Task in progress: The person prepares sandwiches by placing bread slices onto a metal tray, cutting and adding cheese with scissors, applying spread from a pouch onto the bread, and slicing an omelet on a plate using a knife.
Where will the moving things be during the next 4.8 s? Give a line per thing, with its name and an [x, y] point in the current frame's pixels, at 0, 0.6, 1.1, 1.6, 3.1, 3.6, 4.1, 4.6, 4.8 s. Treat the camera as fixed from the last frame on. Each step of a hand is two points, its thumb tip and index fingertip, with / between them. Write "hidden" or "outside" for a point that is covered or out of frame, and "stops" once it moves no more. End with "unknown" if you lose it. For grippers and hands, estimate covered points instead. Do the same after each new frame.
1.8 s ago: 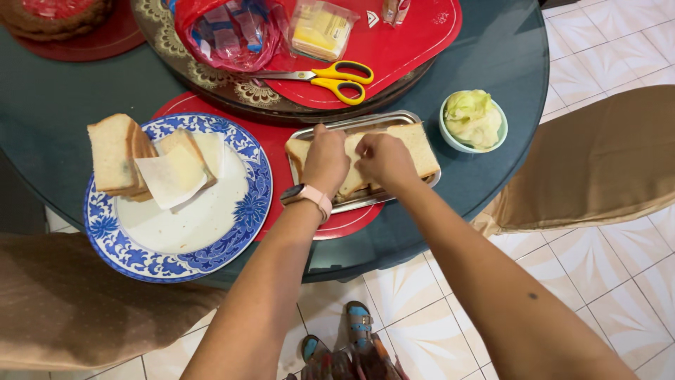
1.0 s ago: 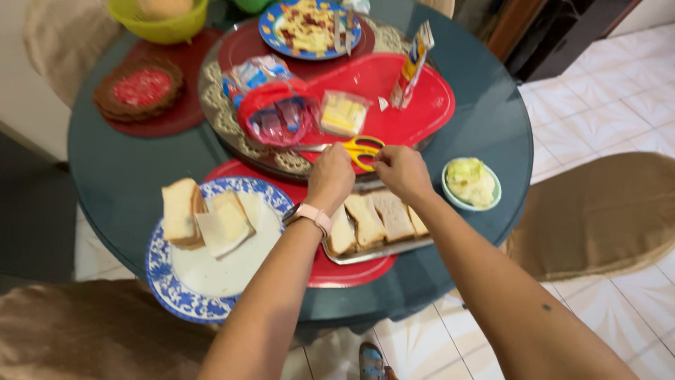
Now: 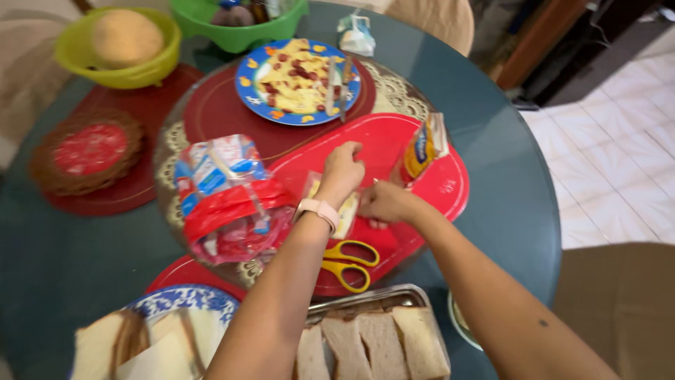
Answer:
Best Foods spread pouch: [422, 151] [428, 145] [424, 106] stops
blue cartoon plate with omelet and knives: [297, 81] [297, 81] [297, 81] [297, 81] [306, 92] [305, 92] [305, 91] [304, 95] [312, 90]
pack of cheese slices: [340, 211] [340, 211] [340, 211] [340, 211] [340, 211] [335, 206] [349, 177] [353, 135] [346, 139]
left hand: [358, 160]/[358, 144] [406, 180]/[407, 165] [389, 155]/[386, 144] [356, 158]/[355, 158] [314, 130]/[309, 121] [312, 124]/[308, 120] [310, 122]/[293, 124] [309, 129]/[290, 127] [312, 128]/[292, 122]
right hand: [360, 210]/[369, 217] [401, 179]/[415, 166] [406, 134]/[413, 121] [411, 160]/[420, 164] [372, 158]/[370, 159] [336, 200]/[334, 179] [361, 166]/[365, 162] [369, 134]/[377, 134] [363, 130]/[368, 132]

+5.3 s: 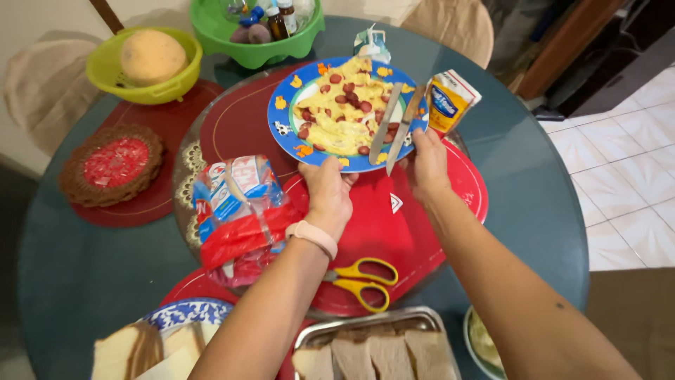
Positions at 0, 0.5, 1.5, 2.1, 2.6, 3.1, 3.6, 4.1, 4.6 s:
Best Foods spread pouch: [446, 106] [446, 106] [446, 106] [446, 106] [446, 106] [448, 112] [455, 108] [487, 157] outside
blue cartoon plate with omelet and knives: [347, 114] [385, 199] [405, 219] [395, 227] [401, 214] stops
left hand: [339, 160]/[318, 147] [361, 252]/[345, 228] [353, 250]/[361, 242] [354, 240]/[354, 248] [397, 184]/[398, 177] [431, 133]/[428, 119] [428, 127]/[424, 106] [442, 178]/[434, 154] [361, 360]/[353, 348]
right hand: [421, 130]/[408, 124] [460, 219]/[453, 203] [471, 249]/[466, 235] [458, 230]/[464, 221] [462, 172]/[475, 159] [427, 137]/[439, 124] [431, 127]/[432, 117] [471, 178]/[455, 156] outside/[441, 346]

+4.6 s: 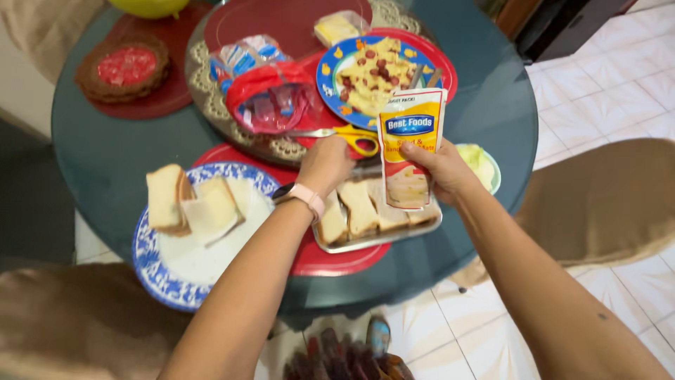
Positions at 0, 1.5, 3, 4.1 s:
Best Foods spread pouch: [409, 148] [351, 213] [346, 218] [365, 236]
white bread slice: [331, 220] [303, 208] stops
left hand: [350, 163]/[344, 159] [298, 209]/[298, 199] stops
right hand: [407, 145]/[402, 135] [338, 205]/[342, 194] [336, 207]/[337, 200] [353, 229]/[353, 216]

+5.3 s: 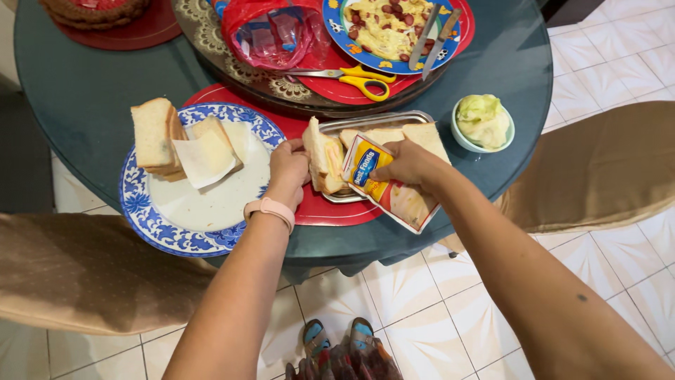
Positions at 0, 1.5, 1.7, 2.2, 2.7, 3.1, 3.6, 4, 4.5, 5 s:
Best Foods spread pouch: [387, 183] [422, 148] [432, 148] [449, 152] [412, 155] [389, 152] [394, 161] [413, 182] [401, 154] [406, 161]
white bread slice: [314, 151] [340, 167] [341, 165] [321, 145] stops
white bread slice: [350, 138] [350, 138] [350, 138] [368, 142] [358, 140] [346, 143] stops
left hand: [307, 152]/[305, 140] [350, 165]/[340, 149] [352, 160]/[341, 152] [389, 169]/[372, 136] [353, 154]/[349, 134] [343, 160]/[336, 123] [345, 158]/[349, 128] stops
right hand: [373, 180]/[373, 167] [420, 133]/[410, 121] [431, 132]/[422, 119] [446, 135]/[437, 125] [399, 143]/[400, 140] [372, 140]/[376, 131] [379, 153]/[382, 141] [394, 175]/[397, 160] [389, 144]/[392, 135] [391, 154]/[393, 139]

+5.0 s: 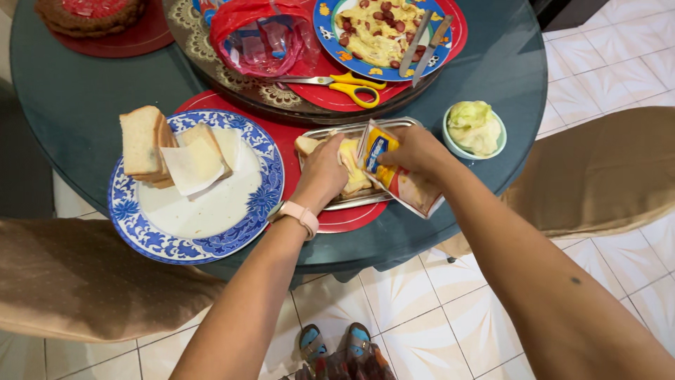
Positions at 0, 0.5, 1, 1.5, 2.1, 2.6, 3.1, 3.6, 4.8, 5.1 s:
Best Foods spread pouch: [398, 169] [415, 177] [436, 157] [448, 153] [457, 157] [437, 155] [414, 152] [428, 168] [423, 155] [436, 167]
white bread slice: [398, 154] [398, 154] [398, 154] [398, 154] [416, 138] [399, 133] [373, 132] [380, 134] [379, 124] [391, 125]
left hand: [337, 164]/[340, 133] [343, 160]/[342, 127] [377, 156]/[369, 135] [364, 155]/[368, 150] [399, 171]/[400, 162] [373, 154]/[361, 134] [365, 154]/[358, 147] [368, 153]/[362, 146] [368, 146]/[363, 147] [371, 141]/[365, 141]
right hand: [382, 162]/[385, 146] [399, 167]/[396, 161] [436, 137]/[425, 130] [450, 131]/[438, 124] [459, 135]/[448, 128] [425, 140]/[423, 136] [399, 145]/[405, 135] [411, 161]/[415, 146] [410, 147]/[416, 134] [421, 161]/[422, 151]

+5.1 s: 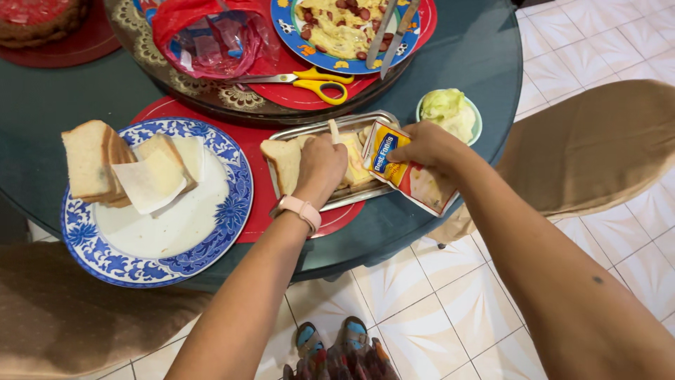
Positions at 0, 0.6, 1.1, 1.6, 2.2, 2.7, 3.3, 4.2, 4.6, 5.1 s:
Best Foods spread pouch: [408, 167] [426, 169] [432, 155] [431, 150] [430, 150] [437, 147] [444, 144] [445, 155] [424, 141] [428, 147]
white bread slice: [334, 135] [371, 132] [389, 136] [386, 130] stops
white bread slice: [393, 147] [393, 147] [393, 147] [393, 147] [393, 147] [393, 147] [393, 147] [384, 130] [370, 138] [370, 139]
left hand: [337, 143]/[333, 143] [360, 142]/[349, 123] [379, 140]/[371, 128] [358, 151]/[358, 122] [366, 171]/[358, 128] [371, 166]/[373, 148] [370, 157]/[374, 150] [383, 141]/[359, 117] [366, 141]/[346, 111] [363, 142]/[347, 110]
right hand: [392, 161]/[393, 150] [418, 148]/[408, 148] [432, 132]/[419, 127] [429, 129]/[417, 124] [432, 126]/[412, 120] [441, 121]/[421, 116] [449, 121]/[431, 116] [436, 139]/[431, 134] [409, 133]/[414, 127] [413, 141]/[418, 127]

